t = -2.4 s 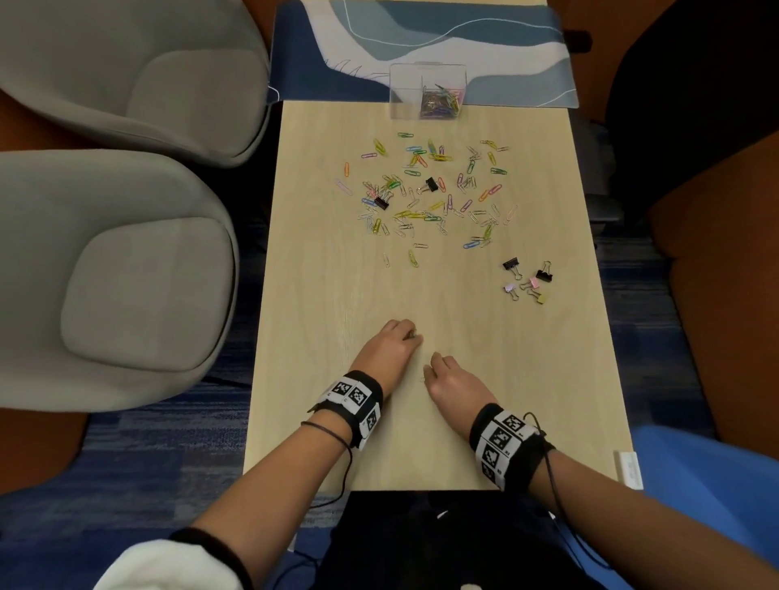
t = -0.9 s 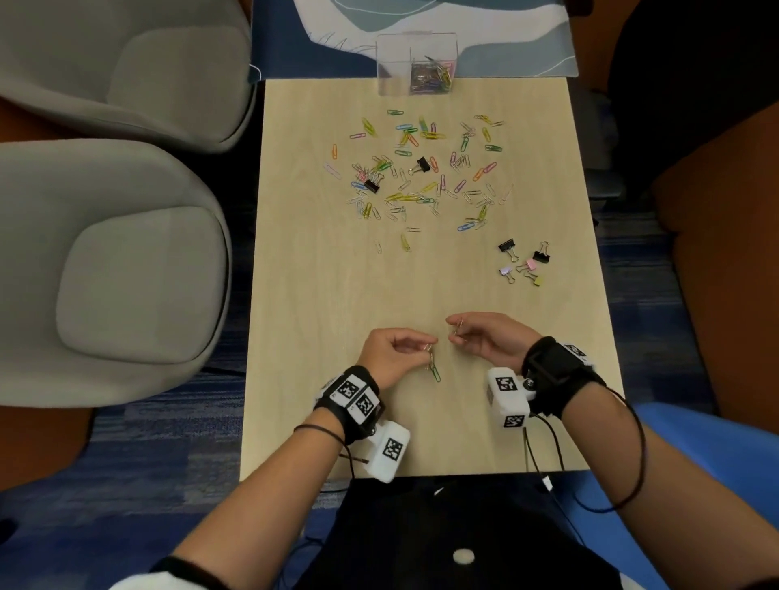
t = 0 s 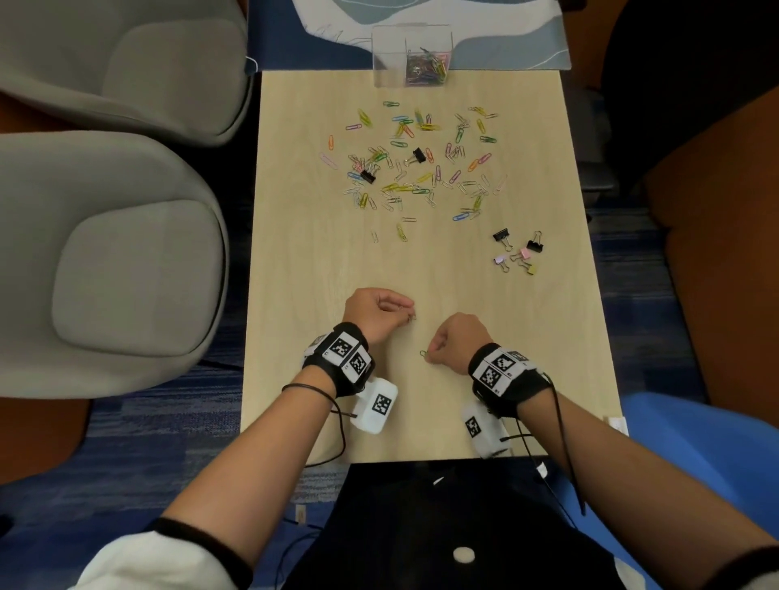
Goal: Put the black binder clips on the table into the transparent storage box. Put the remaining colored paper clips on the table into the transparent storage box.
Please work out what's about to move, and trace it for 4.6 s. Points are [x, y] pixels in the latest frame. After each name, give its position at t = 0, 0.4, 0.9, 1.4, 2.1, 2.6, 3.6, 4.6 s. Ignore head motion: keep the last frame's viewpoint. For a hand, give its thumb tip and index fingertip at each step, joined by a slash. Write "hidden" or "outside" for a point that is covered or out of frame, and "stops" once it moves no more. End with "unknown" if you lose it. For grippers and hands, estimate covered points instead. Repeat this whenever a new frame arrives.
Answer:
black binder clip: [368, 176] [368, 176] [368, 176] [368, 176] hidden hidden [455, 222] [487, 266]
black binder clip: [419, 156] [419, 156] [419, 156] [419, 156] [419, 156] [419, 154] [479, 159] hidden
small bunch of green and yellow paper clips: [413, 316] [404, 160] [420, 2] [433, 36] hidden hidden hidden hidden
dark paper clip: [424, 354] [449, 196] outside [441, 17] hidden hidden hidden hidden
left hand: [411, 315]/[412, 307] [400, 169]/[402, 157] [416, 2]/outside [440, 36]/[437, 30] [415, 52]/[413, 53] [379, 167]/[372, 159] [456, 226]/[462, 214] [400, 243]/[355, 204]
right hand: [431, 356]/[434, 357] [449, 193]/[448, 199] [462, 3]/[464, 5] [446, 14]/[445, 14] [433, 16]/[425, 18] [420, 156]/[414, 143] [481, 145]/[476, 143] [490, 200]/[492, 174]

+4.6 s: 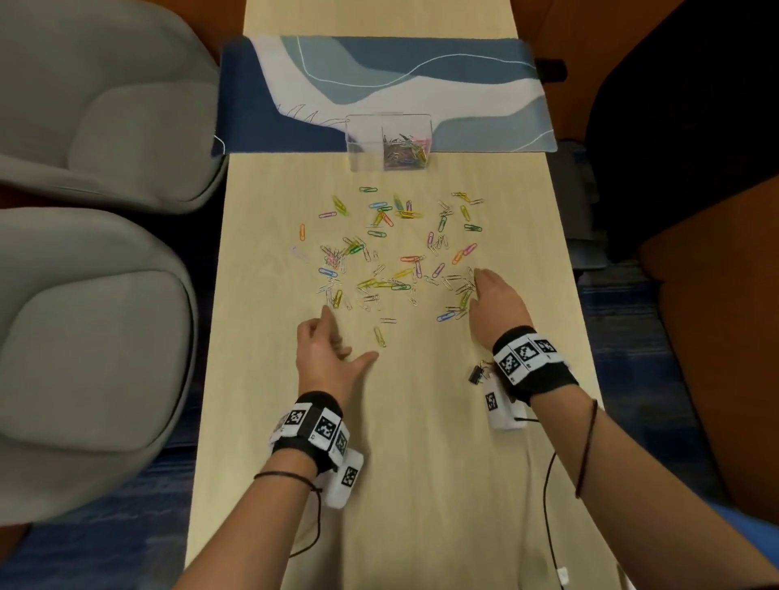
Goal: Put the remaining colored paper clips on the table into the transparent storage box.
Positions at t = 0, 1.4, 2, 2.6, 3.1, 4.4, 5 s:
yellow paper clip: hidden [379, 298] [396, 98] [407, 127] hidden hidden hidden
yellow-green paper clips: hidden hidden [464, 134] [436, 99] [403, 126] hidden hidden
blue paper clip: [446, 316] [446, 316] [446, 316] [446, 316] [446, 316] [430, 328] hidden
left hand: [377, 353]/[326, 307] [376, 302]/[374, 298] [396, 99]/[388, 99] [408, 119]/[406, 123] [358, 131]/[362, 122] [381, 323]/[379, 280] [365, 314]/[380, 309]
right hand: [476, 300]/[479, 269] [455, 297]/[450, 300] [468, 143]/[466, 137] [439, 110]/[442, 107] [412, 122]/[401, 124] [424, 337]/[443, 313] [420, 310]/[413, 307]

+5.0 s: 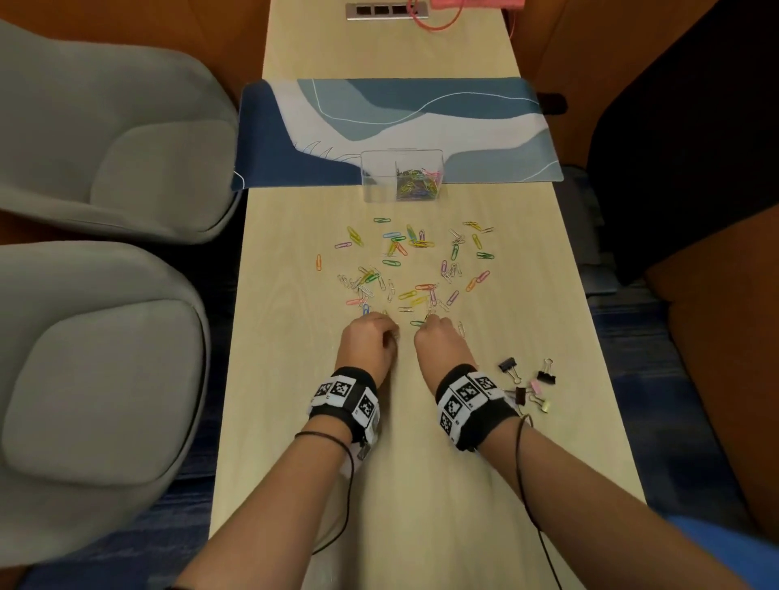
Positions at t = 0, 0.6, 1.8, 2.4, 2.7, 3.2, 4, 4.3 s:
small bunch of colored paper clips: hidden hidden [405, 153] [423, 152] hidden hidden hidden hidden
small bunch of green paper clips: [419, 324] [416, 323] [471, 140] [468, 137] [443, 142] hidden hidden hidden
left hand: [383, 343]/[397, 338] [382, 340]/[382, 335] [405, 162]/[407, 153] [422, 153]/[428, 146] [411, 154]/[421, 145] [350, 223]/[366, 206] [371, 347]/[369, 315] [373, 359]/[353, 320]
right hand: [437, 339]/[429, 336] [429, 339]/[424, 311] [477, 136]/[477, 135] [468, 139]/[469, 140] [445, 145]/[444, 139] [427, 154]/[422, 153] [437, 344]/[431, 328] [425, 367]/[438, 329]

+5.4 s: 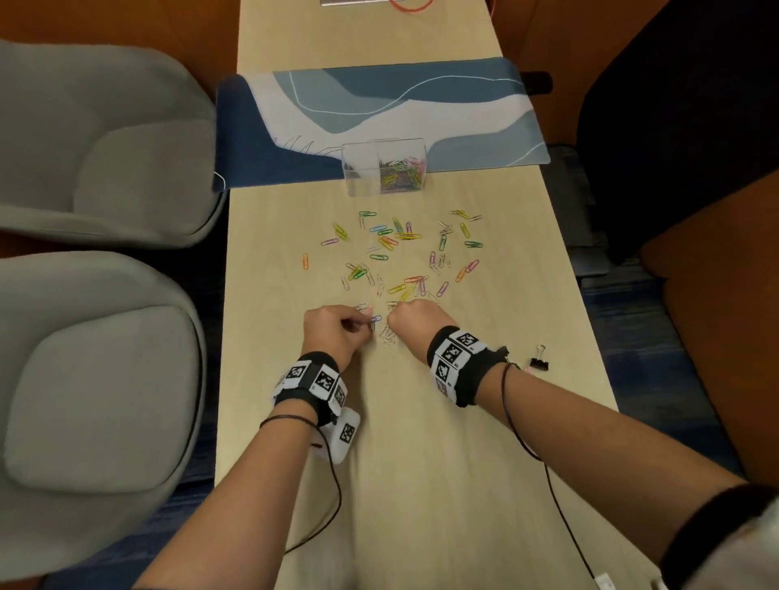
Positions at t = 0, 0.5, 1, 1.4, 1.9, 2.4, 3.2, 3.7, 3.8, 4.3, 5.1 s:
blue paper clip: [422, 328] [422, 328] [422, 328] [422, 328] [422, 328] [422, 328] [380, 298] [353, 279] [355, 253] [395, 113] hidden
pink paper clip: hidden [386, 224] [388, 111] [406, 154] hidden hidden hidden hidden hidden hidden hidden
small bunch of blue and colored paper clips: hidden [436, 247] [461, 121] [450, 129] hidden hidden hidden hidden hidden hidden hidden
small bunch of yellow and pink paper clips: hidden hidden [408, 283] [408, 283] [408, 283] [400, 287] [415, 275] [426, 267] [430, 257] [462, 168] [424, 131]
left hand: [366, 328]/[370, 323] [383, 233]/[385, 225] [387, 132]/[389, 124] [396, 158]/[405, 150] [358, 168]/[372, 158] [389, 337]/[363, 283] [365, 318]/[371, 315] [357, 291]/[354, 285] [358, 265]/[353, 258] [394, 129]/[388, 123] [388, 144]/[391, 144]
right hand: [415, 321]/[407, 327] [437, 256]/[440, 253] [457, 133]/[462, 133] [448, 137]/[452, 135] [410, 151]/[410, 145] [421, 290]/[401, 269] [412, 299]/[403, 304] [428, 278]/[430, 272] [438, 263]/[437, 258] [466, 175]/[461, 174] [426, 135]/[422, 128]

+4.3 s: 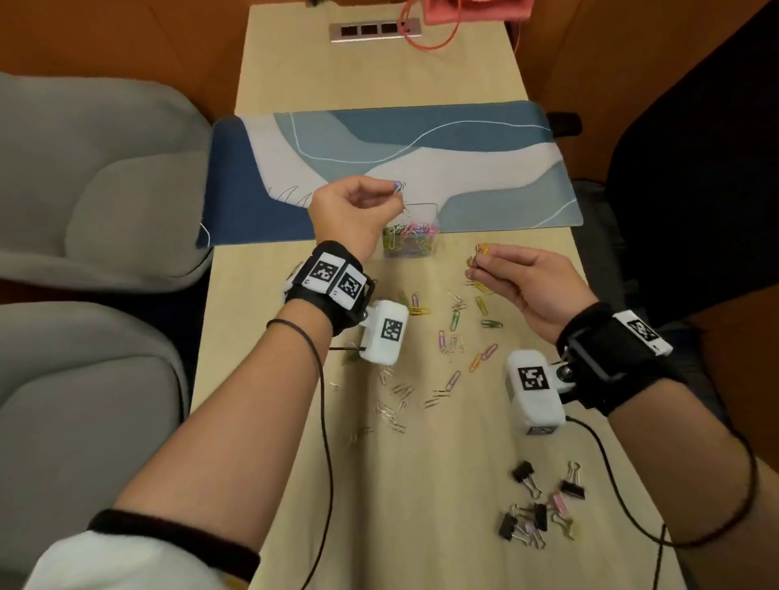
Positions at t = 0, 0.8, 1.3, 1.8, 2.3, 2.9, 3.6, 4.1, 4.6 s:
small bunch of yellow and pink paper clips: [481, 251] [435, 199] hidden hidden hidden hidden hidden hidden hidden
small bunch of green paper clips: [352, 354] [352, 354] [352, 354] [354, 366] [350, 425] [362, 379] [378, 318] [417, 201] hidden
pale paper clip: hidden hidden hidden hidden hidden hidden [450, 365] [497, 255] [473, 248]
left hand: [399, 200]/[393, 193] [392, 212]/[396, 211] [326, 287]/[332, 285] [338, 401]/[361, 366] [364, 462]/[336, 405] [348, 446]/[364, 437] [374, 327]/[375, 319] [406, 203]/[412, 198] [416, 221]/[420, 204]
right hand: [485, 260]/[480, 255] [439, 204]/[434, 194] [411, 213]/[406, 210] [414, 363]/[383, 348] [409, 468]/[426, 407] [412, 453]/[399, 447] [450, 375]/[450, 365] [504, 263]/[502, 254] [478, 256]/[479, 248]

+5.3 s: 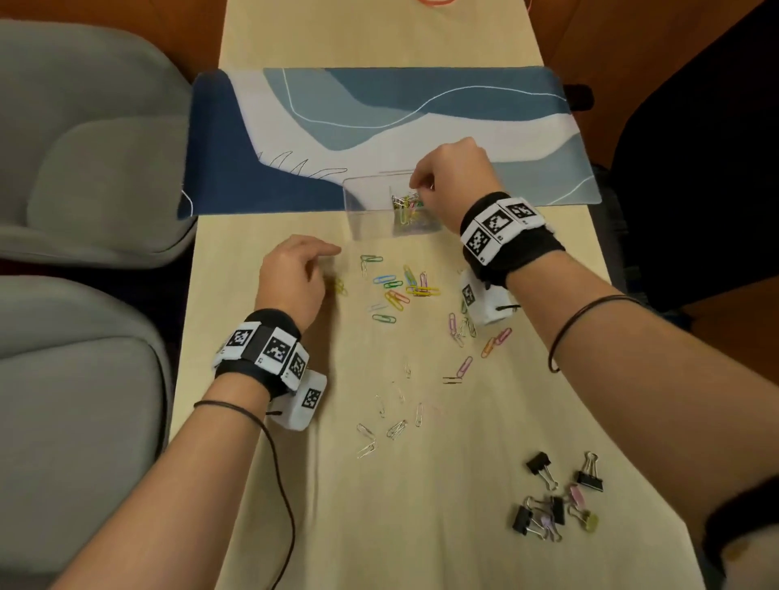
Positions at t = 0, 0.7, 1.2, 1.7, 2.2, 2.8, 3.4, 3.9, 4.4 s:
yellow paper clips: [337, 286] hidden hidden [368, 298] [435, 165] [427, 190] hidden hidden hidden
bunch of yellow, orange and blue paper clips: [404, 290] [389, 284] [415, 300] [445, 317] [507, 268] [503, 225] [420, 191] hidden hidden
left hand: [308, 264]/[337, 252] [346, 292]/[376, 255] [344, 322]/[357, 314] [363, 298]/[369, 295] [439, 161]/[430, 159] [437, 184]/[425, 175] [381, 242]/[376, 241] [365, 296]/[385, 272] [372, 385]/[375, 370]
right hand: [424, 182]/[411, 184] [394, 295]/[386, 269] [409, 305]/[400, 310] [439, 307]/[439, 302] [512, 261]/[508, 256] [510, 213]/[508, 209] [427, 181]/[419, 176] [410, 177]/[419, 179] [439, 369]/[410, 351]

